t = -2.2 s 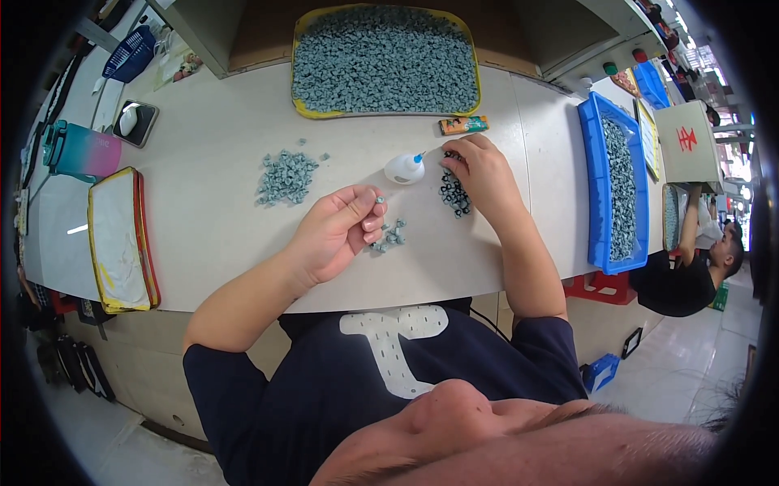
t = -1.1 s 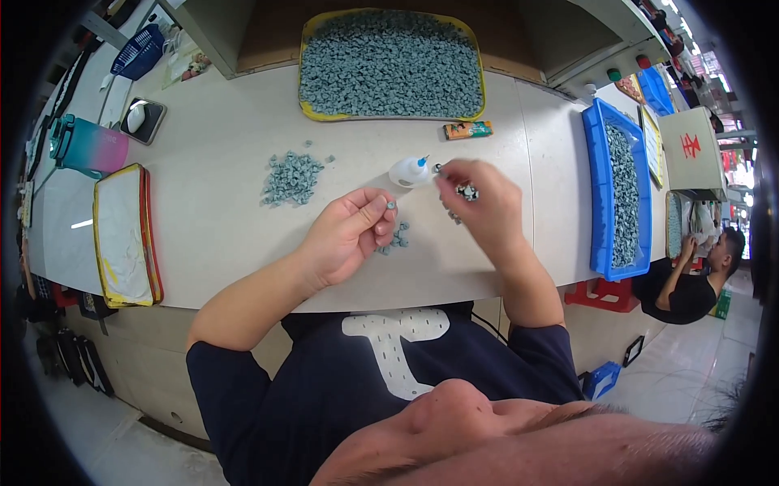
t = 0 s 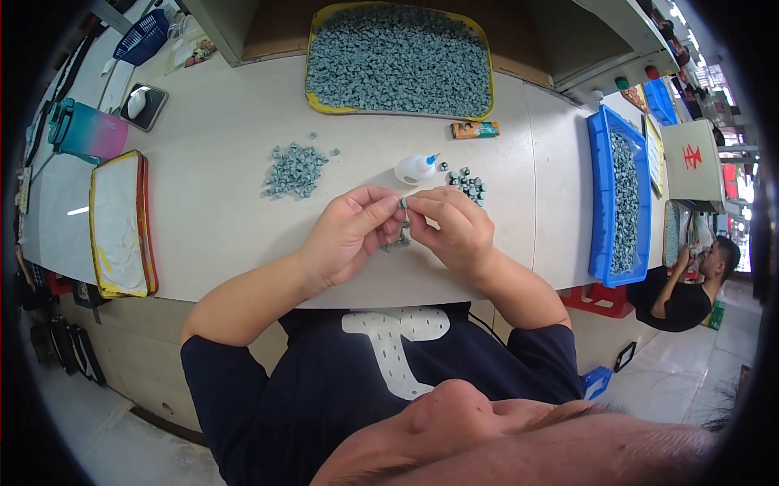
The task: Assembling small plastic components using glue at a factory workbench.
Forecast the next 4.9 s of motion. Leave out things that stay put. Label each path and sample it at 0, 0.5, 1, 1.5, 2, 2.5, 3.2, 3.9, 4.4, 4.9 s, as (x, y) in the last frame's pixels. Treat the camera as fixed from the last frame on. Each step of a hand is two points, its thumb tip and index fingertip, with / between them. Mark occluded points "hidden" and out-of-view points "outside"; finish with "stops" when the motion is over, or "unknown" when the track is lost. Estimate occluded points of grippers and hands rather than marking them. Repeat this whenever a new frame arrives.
white glue bottle with blue nozzle: (416, 169) (416, 169) (416, 169) (416, 169) (416, 169) (416, 169) (434, 182) (459, 182) stops
small grey-blue plastic part: (402, 203) (398, 209) (405, 213) (406, 212) (403, 216) (389, 215) (372, 214) (372, 214) (372, 214) hidden
small black and grey plastic cap: (405, 203) (402, 209) (408, 211) (410, 212) (407, 217) (391, 216) (372, 215) (372, 215) (372, 215) hidden
small grey-blue plastic part: (335, 152) (335, 152) (335, 152) (335, 152) (335, 152) (335, 152) (370, 175) (386, 190) stops
left hand: (387, 197)/(396, 201) (384, 202)/(395, 206) (395, 221)/(397, 207) (395, 221)/(399, 209) (385, 238)/(396, 220) (378, 230)/(378, 217) (371, 184)/(374, 168) (376, 190)/(386, 184) (377, 190)/(387, 183) (385, 196)/(389, 181)
right hand: (413, 209)/(413, 201) (407, 219)/(409, 210) (410, 218)/(417, 209) (418, 216)/(420, 206) (413, 220)/(413, 210) (435, 213)/(432, 198) (422, 197)/(428, 163) (472, 187)/(449, 161) (466, 190)/(441, 160) (469, 192)/(441, 165)

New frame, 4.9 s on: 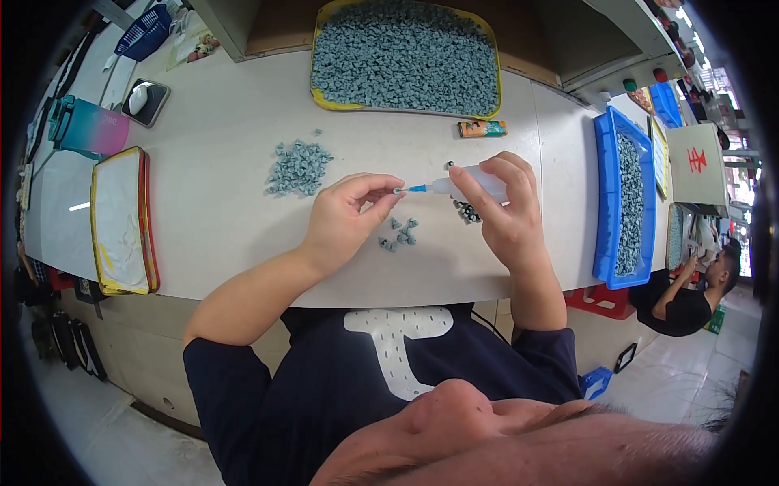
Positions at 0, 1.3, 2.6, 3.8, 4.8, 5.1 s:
white glue bottle with blue nozzle: (469, 185) (422, 160) stops
small grey-blue plastic part: (397, 191) (410, 207) (407, 207) (420, 207) stops
small black and grey plastic cap: (449, 165) (455, 164) (410, 205) (424, 206) stops
left hand: (395, 200)/(399, 184) (406, 216)/(414, 202) (399, 213)/(397, 201) (406, 214)/(414, 208) (415, 215)/(421, 203) (412, 209)/(419, 201)
right hand: (481, 197)/(454, 170) (455, 168)/(467, 160) (417, 208)/(420, 200) (431, 210)/(436, 199) (435, 208)/(443, 201) (440, 209)/(442, 201)

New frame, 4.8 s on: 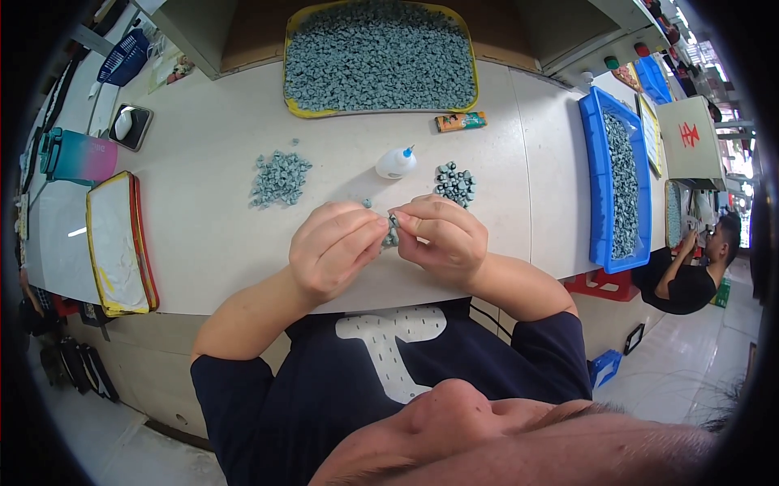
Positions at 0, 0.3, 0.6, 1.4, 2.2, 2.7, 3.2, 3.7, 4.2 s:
white glue bottle with blue nozzle: (396, 163) (396, 163) (396, 163) (432, 175) (432, 184) (429, 186) (450, 161) (399, 166) (399, 166)
small grey-blue plastic part: (391, 220) (389, 215) (374, 225) (338, 250) (338, 250) (338, 250) (338, 250) hidden hidden
small black and grey plastic cap: (393, 219) (392, 213) (376, 224) (340, 250) (340, 250) (340, 250) (340, 250) hidden hidden
small grey-blue plastic part: hidden hidden hidden hidden (345, 192) (348, 190) (350, 188) (363, 208) (367, 216)
left hand: (378, 231)/(379, 221) (374, 226)/(377, 219) (366, 243)/(371, 233) (333, 192)/(335, 183) (335, 185)/(349, 189) unknown
right hand: (401, 222)/(404, 216) (406, 223)/(403, 215) (445, 193)/(436, 178) (418, 194)/(421, 155) (435, 194)/(414, 172) (429, 200)/(408, 177) (423, 178)/(428, 142) (416, 177)/(420, 152) (431, 178)/(440, 171)

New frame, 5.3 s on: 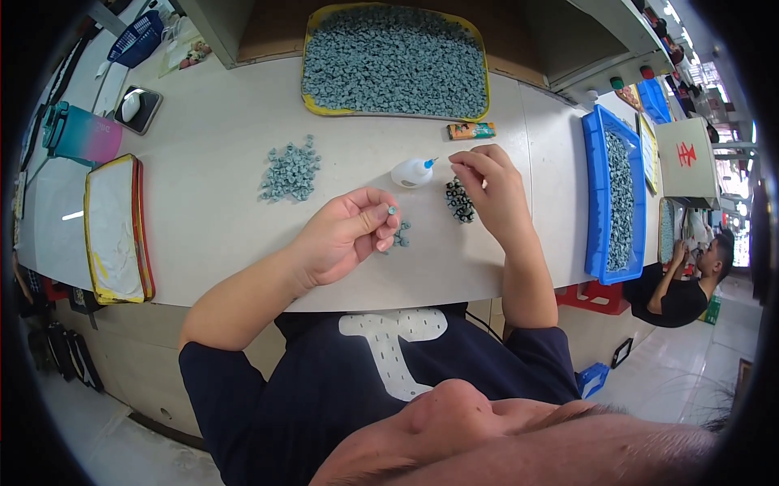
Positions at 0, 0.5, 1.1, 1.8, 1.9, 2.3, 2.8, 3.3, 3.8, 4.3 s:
white glue bottle with blue nozzle: (413, 173) (413, 173) (413, 173) (413, 173) (413, 173) (413, 173) (413, 173) (413, 173) (403, 165) (430, 168)
left hand: (383, 205)/(392, 207) (379, 196)/(391, 199) (369, 190)/(381, 193) (363, 189)/(375, 194) (359, 188)/(371, 193) (347, 187)/(358, 195) (342, 199)/(347, 196) (351, 202)/(351, 193) (299, 157)/(301, 153) (314, 148)/(313, 147)
right hand: (455, 172)/(455, 160) (398, 211)/(398, 198) (395, 196)/(392, 185) (387, 202)/(384, 190) (383, 202)/(379, 191) (371, 202)/(367, 192) (364, 209)/(358, 198) (374, 199)/(369, 192) (391, 173)/(390, 148) (410, 176)/(416, 146)

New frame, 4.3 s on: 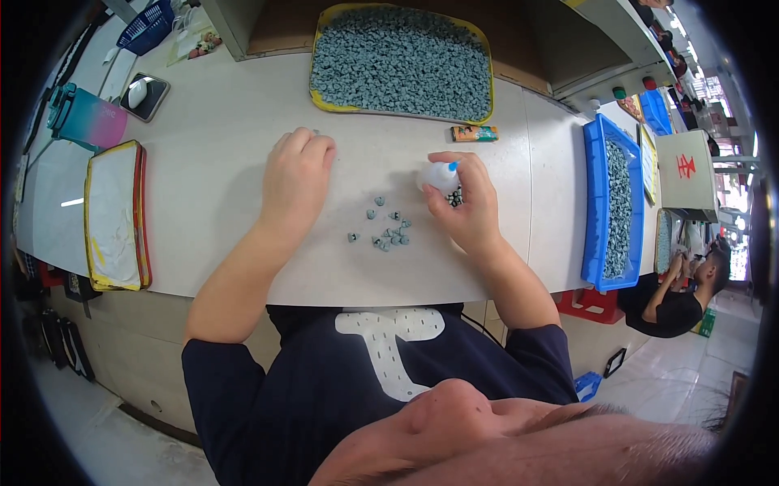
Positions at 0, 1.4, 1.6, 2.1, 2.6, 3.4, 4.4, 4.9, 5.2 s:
white glue bottle with blue nozzle: (439, 177) (435, 191) (436, 193) (435, 164) (418, 161) stops
small grey-blue plastic part: hidden (354, 175) (354, 176) (373, 179) (388, 182) (392, 192) (380, 193) stops
left hand: (328, 150)/(327, 150) (347, 174)/(353, 178) (348, 175)/(354, 178) (366, 175)/(370, 182) (379, 176)/(383, 187) (384, 180)/(383, 194) (370, 182)/(373, 199) (367, 184)/(370, 200) unknown
right hand: (426, 186)/(434, 156) (409, 202)/(418, 173) (410, 203)/(420, 173) (419, 169)/(430, 133) (473, 158)/(469, 146) (468, 175)/(465, 168) (392, 193)/(390, 181) stops

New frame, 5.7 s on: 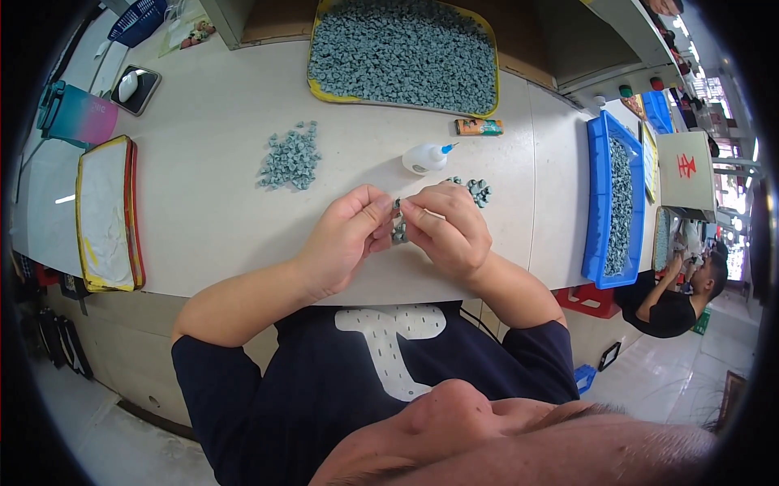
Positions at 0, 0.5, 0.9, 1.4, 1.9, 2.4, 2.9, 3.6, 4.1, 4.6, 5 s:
white glue bottle with blue nozzle: (426, 158) (426, 158) (426, 158) (426, 158) (426, 158) (426, 158) (426, 158) (426, 158) (433, 163) (455, 170) (450, 173)
small grey-blue plastic part: (396, 207) (375, 209) (381, 210) (397, 207) (394, 209) (392, 208) (413, 216) hidden hidden hidden hidden
small black and grey plastic cap: (398, 203) (377, 207) (385, 207) (401, 206) (397, 208) (395, 208) (415, 214) hidden hidden hidden hidden
left hand: (383, 195)/(384, 213) (366, 200)/(369, 212) (369, 204)/(373, 216) (384, 198)/(386, 214) (385, 208)/(385, 217) (383, 204)/(379, 209) (405, 221)/(401, 212) (368, 203)/(370, 197) (311, 169)/(318, 159) (381, 181)/(379, 161) (393, 181)/(389, 155)
right hand: (410, 217)/(410, 207) (387, 219)/(383, 212) (396, 211)/(394, 201) (408, 210)/(411, 204) (404, 212)/(406, 211) (402, 215)/(404, 210) (421, 216)/(419, 202) (457, 177)/(470, 140) (437, 176)/(449, 144) (456, 186)/(474, 145) (463, 190)/(474, 154)

